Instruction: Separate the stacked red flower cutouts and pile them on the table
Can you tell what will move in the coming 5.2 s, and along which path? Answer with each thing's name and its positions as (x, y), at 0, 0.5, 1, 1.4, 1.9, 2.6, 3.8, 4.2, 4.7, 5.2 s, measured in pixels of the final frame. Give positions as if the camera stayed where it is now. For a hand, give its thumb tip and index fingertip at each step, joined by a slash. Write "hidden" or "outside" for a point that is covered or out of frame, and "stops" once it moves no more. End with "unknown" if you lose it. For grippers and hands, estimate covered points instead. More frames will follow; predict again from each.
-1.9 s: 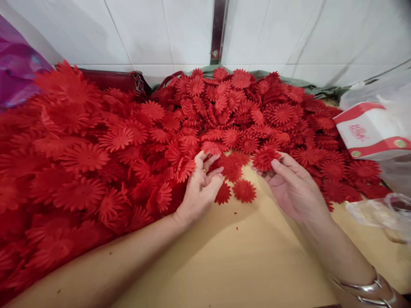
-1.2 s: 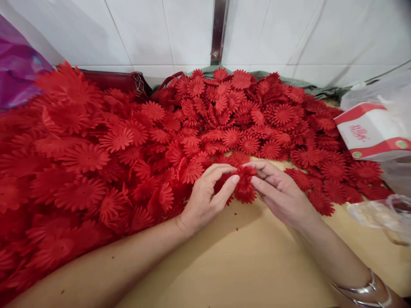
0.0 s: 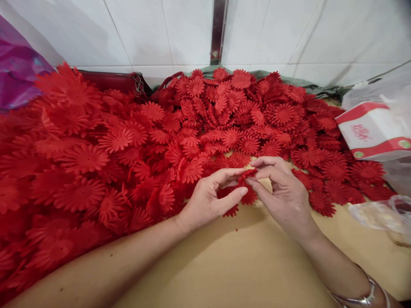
stack of red flower cutouts: (247, 175) (248, 172) (240, 175) (227, 167) (228, 171) (239, 176) (238, 173) (241, 176) stops
red flower cutout: hidden hidden hidden (264, 161) (255, 170) hidden hidden hidden hidden hidden
left hand: (246, 191)/(250, 174) (241, 181)/(242, 177) (240, 184)/(235, 182) (226, 170)/(221, 156) (227, 170)/(232, 165) (231, 182)/(239, 170) (238, 178)/(230, 164) (243, 182)/(234, 167) (241, 184)/(240, 178) (244, 183)/(239, 180)
right hand: (251, 178)/(251, 183) (251, 176)/(254, 179) (253, 174)/(253, 176) (273, 159)/(268, 160) (256, 170)/(253, 166) (258, 175)/(250, 168) (246, 183)/(245, 173) (246, 183)/(241, 176) (247, 182)/(246, 176) (252, 178)/(249, 179)

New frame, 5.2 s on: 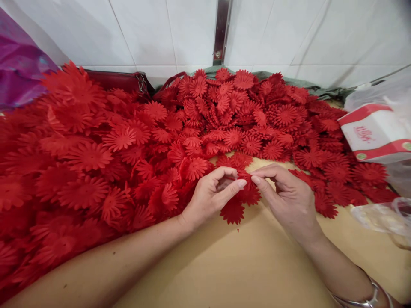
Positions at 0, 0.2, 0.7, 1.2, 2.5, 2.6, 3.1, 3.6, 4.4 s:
right hand: (254, 178)/(251, 179) (250, 181)/(248, 176) (253, 179)/(252, 176) (251, 180)/(249, 181) (250, 180)/(251, 178) (250, 180)/(251, 177) (249, 179)/(249, 176) (245, 183)/(244, 179) (253, 178)/(255, 178)

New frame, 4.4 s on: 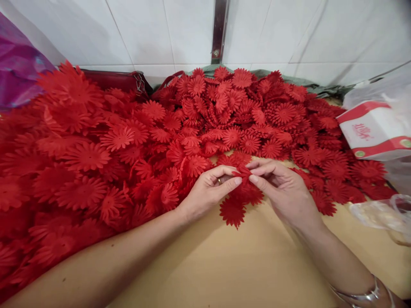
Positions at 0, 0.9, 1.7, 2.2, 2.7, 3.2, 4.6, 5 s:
stack of red flower cutouts: (243, 173) (234, 183) (242, 179) (241, 174) (240, 174) (237, 170) (231, 168) (231, 166)
red flower cutout: hidden (265, 162) (282, 157) hidden hidden hidden hidden hidden
left hand: (246, 180)/(244, 180) (246, 180)/(239, 182) (248, 183)/(239, 183) (246, 182)/(245, 177) (243, 175)/(242, 178) (246, 176)/(232, 184) (238, 171)/(240, 171) (235, 168)/(240, 171)
right hand: (252, 177)/(253, 176) (268, 163)/(272, 164) (281, 158)/(283, 158) (247, 176)/(245, 168) (247, 180)/(251, 164) (246, 181)/(244, 173) (261, 167)/(262, 162) (262, 164)/(265, 163)

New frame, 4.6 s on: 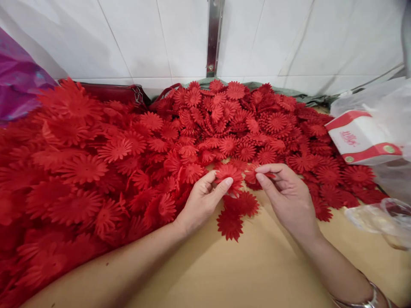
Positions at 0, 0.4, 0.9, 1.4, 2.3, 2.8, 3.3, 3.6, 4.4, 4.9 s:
stack of red flower cutouts: (229, 176) (228, 175) (235, 185) (219, 173) (217, 186) (239, 177) (240, 182) (237, 184) (236, 186) (235, 183)
left hand: (235, 179)/(237, 179) (232, 177)/(237, 179) (244, 191)/(236, 193) (220, 178)/(215, 162) (222, 191)/(234, 184) (239, 195)/(244, 177) (235, 183)/(235, 177) (238, 187)/(237, 184) (241, 188)/(238, 194) (239, 188)/(236, 191)
right hand: (257, 175)/(258, 170) (258, 172)/(260, 170) (249, 182)/(249, 184) (258, 172)/(262, 166) (252, 180)/(253, 175) (248, 181)/(244, 179) (240, 183)/(238, 182) (240, 185)/(240, 188) (242, 186)/(239, 184) (266, 166)/(266, 165)

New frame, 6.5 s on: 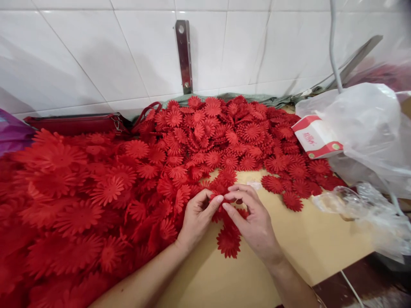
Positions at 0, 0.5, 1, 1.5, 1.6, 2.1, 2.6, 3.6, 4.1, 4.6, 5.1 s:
stack of red flower cutouts: (218, 198) (228, 199) (224, 197) (227, 199) (226, 198) (220, 196) (207, 195) hidden hidden hidden hidden
red flower cutout: hidden hidden hidden (254, 185) (256, 183) (247, 190) (236, 194) hidden hidden hidden hidden
dark red flower cutout: (229, 242) (229, 242) (229, 242) (229, 242) (229, 242) (229, 242) (229, 242) (229, 242) (267, 252) (217, 190) (212, 186)
left hand: (224, 197)/(217, 207) (233, 208)/(231, 206) (228, 201)/(223, 207) (230, 202)/(224, 203) (228, 200)/(224, 197) (217, 194)/(218, 193) (208, 190)/(207, 178) (205, 198)/(212, 185) (273, 270)/(270, 263) (216, 205)/(222, 203) (215, 194)/(211, 186)
right hand: (227, 203)/(227, 197) (234, 202)/(235, 201) (232, 204)/(230, 199) (257, 187)/(258, 190) (258, 186)/(258, 186) (246, 191)/(242, 192) (239, 195)/(234, 188) (227, 208)/(221, 202) unknown

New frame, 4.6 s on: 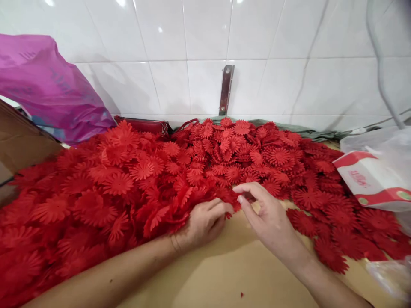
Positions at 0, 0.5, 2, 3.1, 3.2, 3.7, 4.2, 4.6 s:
dark red flower cutout: (230, 205) (225, 199) (221, 193) (209, 198) hidden hidden hidden hidden
red flower cutout: hidden hidden hidden hidden hidden (251, 196) (240, 201) (221, 199)
dark red flower cutout: hidden hidden hidden hidden hidden (237, 240) (242, 242) (239, 250)
left hand: (225, 216)/(232, 216) (226, 203)/(224, 196) (218, 198)/(213, 189) (214, 211)/(216, 191) (211, 208)/(212, 187) (233, 254)/(238, 256) (233, 253)/(248, 255) (217, 199)/(216, 188)
right hand: (241, 197)/(234, 192) (230, 206)/(232, 193) (254, 195)/(258, 197) (249, 200)/(247, 193) (246, 203)/(243, 193) (257, 195)/(256, 192) (247, 199)/(245, 189) (250, 199)/(245, 192)

